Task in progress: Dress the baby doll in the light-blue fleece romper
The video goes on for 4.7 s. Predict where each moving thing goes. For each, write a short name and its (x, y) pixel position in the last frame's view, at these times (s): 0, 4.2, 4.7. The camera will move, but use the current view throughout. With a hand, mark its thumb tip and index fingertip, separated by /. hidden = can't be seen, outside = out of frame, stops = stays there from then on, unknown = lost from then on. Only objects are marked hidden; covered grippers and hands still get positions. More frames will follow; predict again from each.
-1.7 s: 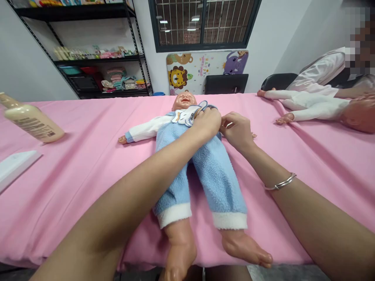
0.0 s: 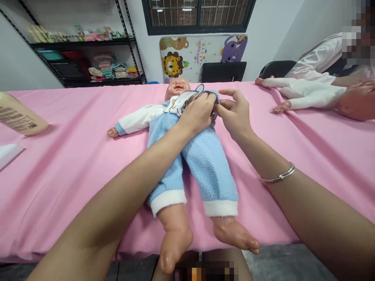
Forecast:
left hand: (207, 112)/(214, 105) (158, 111)/(154, 121) (158, 115)/(154, 125)

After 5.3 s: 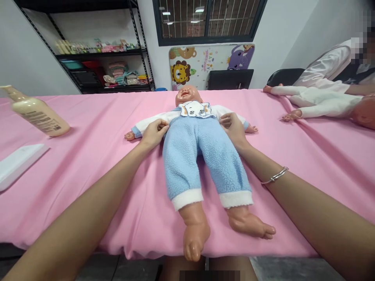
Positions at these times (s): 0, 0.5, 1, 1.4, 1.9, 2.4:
left hand: (169, 127)/(169, 127) (169, 122)/(169, 124) (167, 121)/(167, 125) (169, 118)/(166, 127) (168, 133)/(169, 127) (161, 129)/(163, 126)
right hand: (218, 122)/(223, 120) (184, 203)/(188, 201) unknown

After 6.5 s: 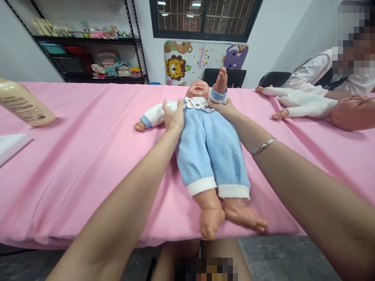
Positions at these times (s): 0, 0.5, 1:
baby doll in light-blue fleece romper: (204, 134) (191, 136) (193, 137)
left hand: (179, 101)/(164, 101) (158, 113)/(151, 100) (164, 116)/(163, 118)

